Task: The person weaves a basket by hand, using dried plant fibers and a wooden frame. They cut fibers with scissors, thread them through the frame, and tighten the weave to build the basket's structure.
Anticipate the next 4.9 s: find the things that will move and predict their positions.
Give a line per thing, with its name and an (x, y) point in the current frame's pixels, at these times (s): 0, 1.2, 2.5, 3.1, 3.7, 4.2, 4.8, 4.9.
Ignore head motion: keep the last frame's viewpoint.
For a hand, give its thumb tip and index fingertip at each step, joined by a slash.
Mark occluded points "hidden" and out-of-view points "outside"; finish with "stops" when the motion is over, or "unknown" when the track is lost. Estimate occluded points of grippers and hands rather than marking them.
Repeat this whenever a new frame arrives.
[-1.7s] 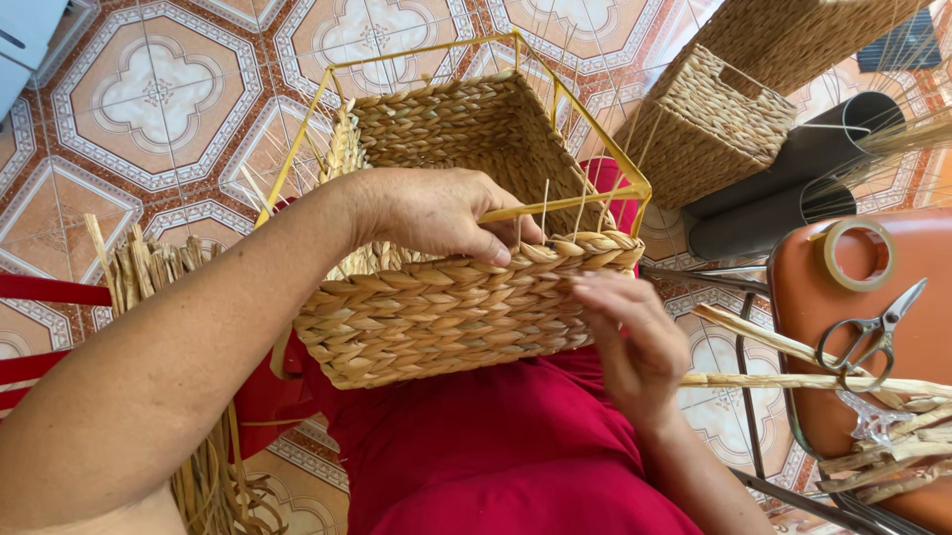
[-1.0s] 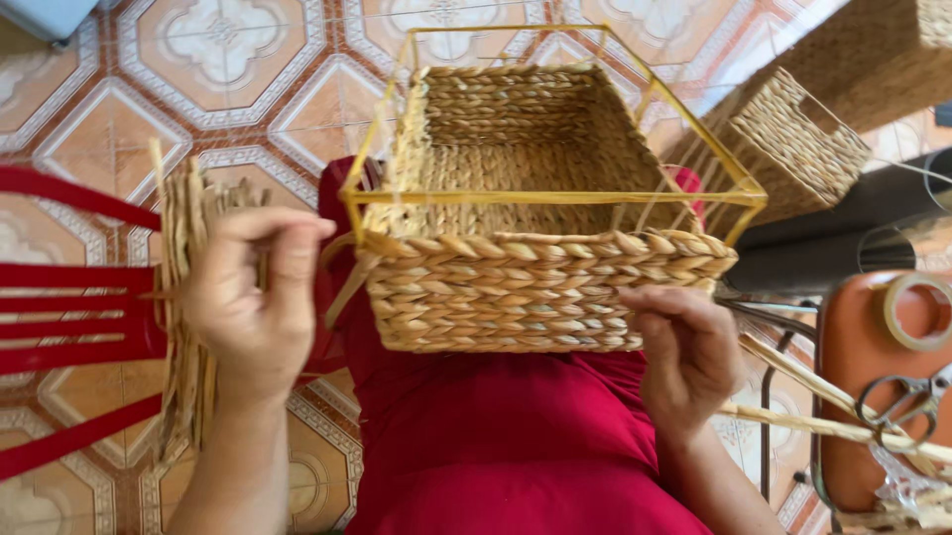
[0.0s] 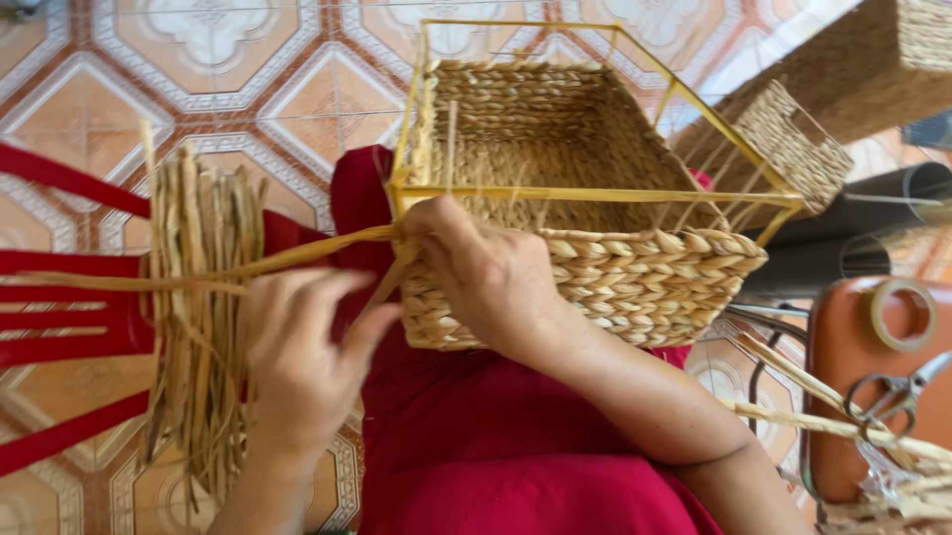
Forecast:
woven basket with yellow frame: (565, 215) (633, 182) (537, 165) (535, 160) (523, 153) (512, 165) (526, 158) (524, 159)
dried fiber weaving strand: (245, 269) (444, 150) (653, 166) (658, 148) (731, 32) (695, 217) (675, 119) (689, 93)
dried fiber weaving strand: (384, 285) (439, 219) (690, 217) (690, 217) (742, 176) (608, 157) (743, 50) (743, 50)
left hand: (399, 309)/(353, 280) (367, 144)/(389, 135) (389, 177)/(328, 140) (702, 169)/(704, 163) (783, 147)/(780, 137) (671, 175)/(670, 149) (662, 114)/(647, 126) (695, 53)/(678, 47)
right hand: (423, 233)/(424, 224) (566, 151)/(574, 153) (741, 164)/(736, 149) (737, 156)/(745, 140) (737, 142)/(739, 132) (726, 135)/(735, 133) (710, 146)/(715, 121) (704, 138)/(713, 124)

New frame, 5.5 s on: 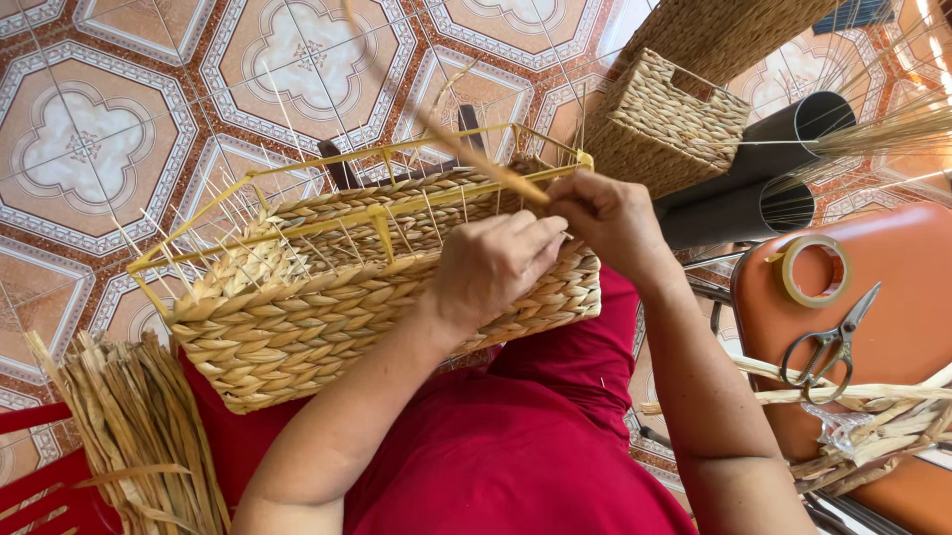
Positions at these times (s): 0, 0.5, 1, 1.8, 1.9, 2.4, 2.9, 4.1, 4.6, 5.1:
dried fiber weaving strand: (454, 141) (385, 192) (414, 256) (468, 96) (495, 89) (493, 263) (485, 278) (407, 237) (451, 247) (447, 220)
dried fiber weaving strand: (558, 238) (504, 255) (531, 236) (516, 228) (524, 230) (465, 254) (457, 250) hidden (472, 261) (474, 254)
left hand: (558, 238)/(557, 226) (478, 275)/(453, 266) (520, 324)/(505, 253) (523, 206)/(529, 204) (532, 216)/(527, 225) (453, 268)/(438, 262) (422, 249)/(414, 234) (500, 248)/(496, 225) (451, 285)/(416, 228) (433, 249)/(407, 238)
right hand: (554, 203)/(551, 191) (549, 208)/(559, 205) (552, 211)/(549, 187) (541, 206)/(540, 195) (545, 202)/(541, 196) (522, 216)/(529, 209) (524, 213)/(534, 204) (504, 220)/(508, 220) (500, 221)/(507, 212) (476, 227)/(477, 212)

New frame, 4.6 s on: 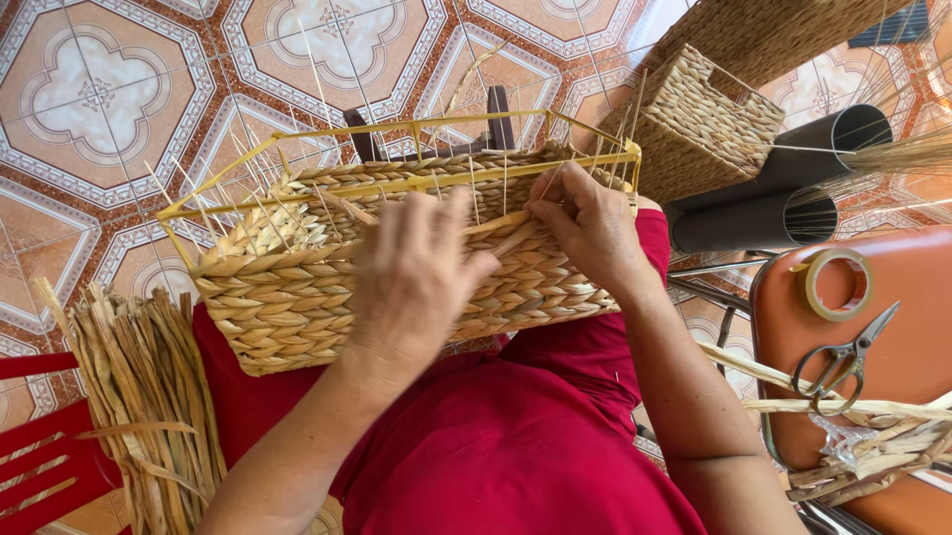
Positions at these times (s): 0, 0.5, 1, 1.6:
dried fiber weaving strand: (483, 227) (490, 198) (385, 225) (465, 310)
dried fiber weaving strand: (509, 242) (514, 235) (519, 226) (443, 253)
left hand: (482, 266)/(454, 204) (481, 225)/(455, 212) (529, 230)/(522, 229) (417, 278)/(403, 280)
right hand: (536, 205)/(544, 196) (513, 209)/(515, 193) stops

